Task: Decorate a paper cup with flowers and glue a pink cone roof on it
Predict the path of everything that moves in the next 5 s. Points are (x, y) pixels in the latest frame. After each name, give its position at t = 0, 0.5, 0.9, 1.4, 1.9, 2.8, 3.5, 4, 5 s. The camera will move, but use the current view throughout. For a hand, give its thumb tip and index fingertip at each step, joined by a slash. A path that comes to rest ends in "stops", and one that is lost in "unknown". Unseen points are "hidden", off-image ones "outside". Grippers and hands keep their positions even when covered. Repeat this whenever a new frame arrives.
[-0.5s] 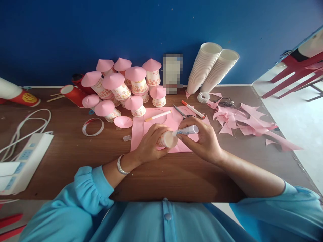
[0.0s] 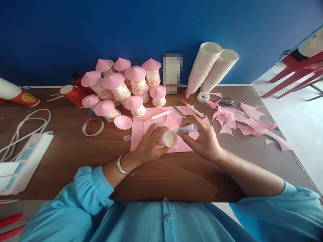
small decorated paper cup: (168, 139) (165, 133) (166, 136) (160, 133) (157, 134) stops
white glue tube: (187, 129) (182, 139) (179, 140) (187, 121) (174, 128) (164, 143) (163, 144) (166, 141) (163, 153)
clear glue cap: (127, 138) (127, 138) (127, 138) (127, 138) (127, 138) (127, 138) (127, 138) (132, 142) (150, 152)
left hand: (169, 144)/(170, 130) (169, 141)/(167, 126) (171, 144)/(171, 130) (168, 142)/(163, 121) (151, 146)/(148, 127) (168, 149)/(168, 138) (165, 157)/(162, 131) (129, 140)/(130, 136) (151, 156)/(152, 152)
right hand: (180, 131)/(182, 129) (173, 142)/(176, 137) (172, 144)/(172, 141) (181, 128)/(184, 123) (181, 126)/(174, 130) (176, 146)/(165, 142) (172, 145)/(167, 141) (173, 143)/(170, 139) (174, 155)/(166, 149)

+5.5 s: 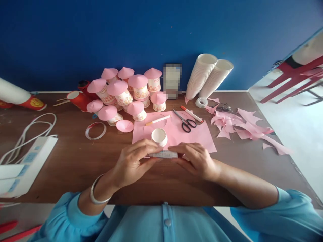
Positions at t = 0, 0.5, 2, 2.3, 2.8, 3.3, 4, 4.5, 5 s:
white glue tube: (166, 155) (194, 105) (194, 108) stops
clear glue cap: (152, 154) (186, 104) hidden hidden hidden hidden hidden hidden hidden
pink paper cone roof: (125, 126) (125, 126) (159, 132) (160, 136) (160, 136) (160, 137) (159, 136) (159, 137) (162, 139)
left hand: (159, 156)/(164, 150) (134, 131)/(136, 121) (153, 128)/(147, 133) (155, 131)/(149, 135) (155, 132)/(150, 135) (155, 132)/(151, 135) (150, 126)/(148, 130) (163, 147)/(164, 127) (167, 146)/(166, 134)
right hand: (173, 159)/(168, 150) (197, 109)/(196, 106) (168, 129)/(171, 136) (169, 131)/(172, 137) (167, 132)/(171, 138) (167, 133)/(171, 138) (168, 129)/(172, 138) (162, 144)/(159, 127) (158, 146)/(154, 131)

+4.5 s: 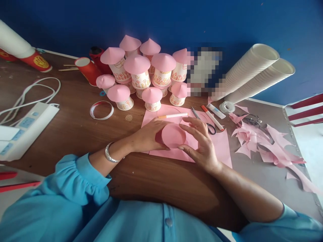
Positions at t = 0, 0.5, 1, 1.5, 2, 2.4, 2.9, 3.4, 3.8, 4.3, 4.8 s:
pink paper cone roof: (173, 136) (175, 138) (174, 139) (175, 138) (176, 142) (176, 142) (176, 141) (175, 144) (176, 143) (180, 142) (181, 142)
left hand: (175, 149)/(182, 125) (179, 149)/(180, 134) (178, 150)/(178, 134) (175, 149)/(179, 131) (173, 149)/(177, 135) (173, 149)/(178, 134) (174, 151)/(177, 136) (175, 152)/(179, 140) (169, 149)/(179, 132) (185, 156)/(195, 117) (189, 151)/(198, 127)
right hand: (178, 147)/(178, 126) (171, 147)/(171, 128) (170, 146)/(170, 129) (184, 124)/(181, 132) (183, 127)/(189, 138) (184, 127)/(189, 138) (181, 147)/(177, 123) (170, 151)/(167, 135) (170, 153)/(168, 131) (210, 127)/(203, 112) (201, 126)/(195, 117)

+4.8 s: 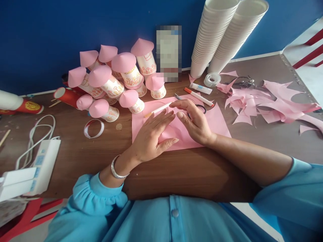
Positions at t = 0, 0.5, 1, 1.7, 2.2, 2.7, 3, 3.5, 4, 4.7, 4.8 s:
pink paper cone roof: (167, 134) (162, 137) (163, 137) (161, 138) (159, 137) (158, 138) (161, 139) (160, 137) stops
left hand: (177, 140)/(178, 114) (156, 128)/(156, 108) (158, 126)/(161, 119) (157, 125)/(157, 129) (158, 145)/(156, 129) (149, 138)/(151, 127) (154, 143)/(158, 128) (162, 144)/(159, 130) (163, 146)/(157, 132) (146, 131)/(146, 130) (147, 128)/(145, 137)
right hand: (177, 114)/(171, 107) (174, 120)/(168, 113) (166, 126)/(161, 119) (162, 145)/(154, 127) (163, 149)/(154, 129) (162, 150)/(154, 127) (162, 152)/(151, 129) (161, 165)/(145, 149) (162, 162)/(148, 145) (161, 159)/(148, 146) (161, 159)/(148, 146)

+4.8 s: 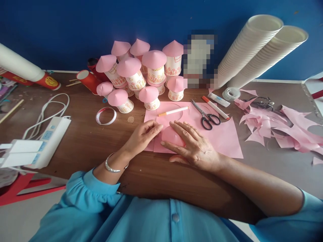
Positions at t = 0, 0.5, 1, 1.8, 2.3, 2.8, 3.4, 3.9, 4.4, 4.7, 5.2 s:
left hand: (164, 126)/(159, 134) (172, 130)/(160, 138) (173, 125)/(165, 132) (175, 128)/(164, 134) (173, 128)/(163, 134) (172, 129)/(162, 135) (172, 129)/(162, 135) (163, 128)/(164, 128) (176, 153)/(176, 135) (178, 154)/(177, 132) (177, 152)/(179, 130)
right hand: (170, 160)/(161, 143) (170, 159)/(162, 143) (170, 158)/(162, 142) (183, 134)/(180, 117) (184, 130)/(175, 123) (183, 131)/(175, 123) (177, 129)/(173, 124) (187, 132)/(179, 123) (193, 123)/(183, 115) (177, 159)/(172, 122) (172, 156)/(165, 127)

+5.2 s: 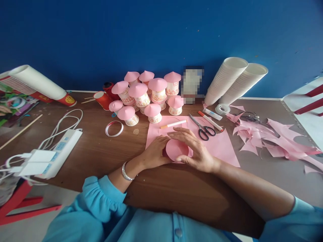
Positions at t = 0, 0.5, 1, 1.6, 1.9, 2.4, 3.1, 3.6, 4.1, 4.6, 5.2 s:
small decorated paper cup: hidden hidden hidden hidden hidden hidden (168, 144) (165, 141) (143, 132) (142, 129) (140, 126)
pink paper cone roof: (177, 149) (176, 150) (175, 150) (176, 150) (171, 140) (169, 137) (175, 136) (167, 129) (141, 122) (138, 121) (137, 118)
left hand: (178, 161)/(179, 141) (181, 161)/(181, 141) (179, 159)/(180, 143) (179, 159)/(180, 142) (177, 151)/(171, 134) (178, 150)/(168, 130) (175, 148)/(170, 132) (171, 141)/(165, 127) (148, 133)/(140, 126) (144, 131)/(137, 125) (142, 128)/(135, 125)
right hand: (174, 163)/(168, 137) (169, 160)/(164, 141) (169, 157)/(164, 142) (169, 158)/(165, 142) (180, 145)/(179, 125) (171, 150)/(171, 133) (174, 147)/(173, 132) (176, 146)/(174, 133) (176, 146)/(172, 142) (176, 147)/(172, 145) (176, 147)/(172, 145)

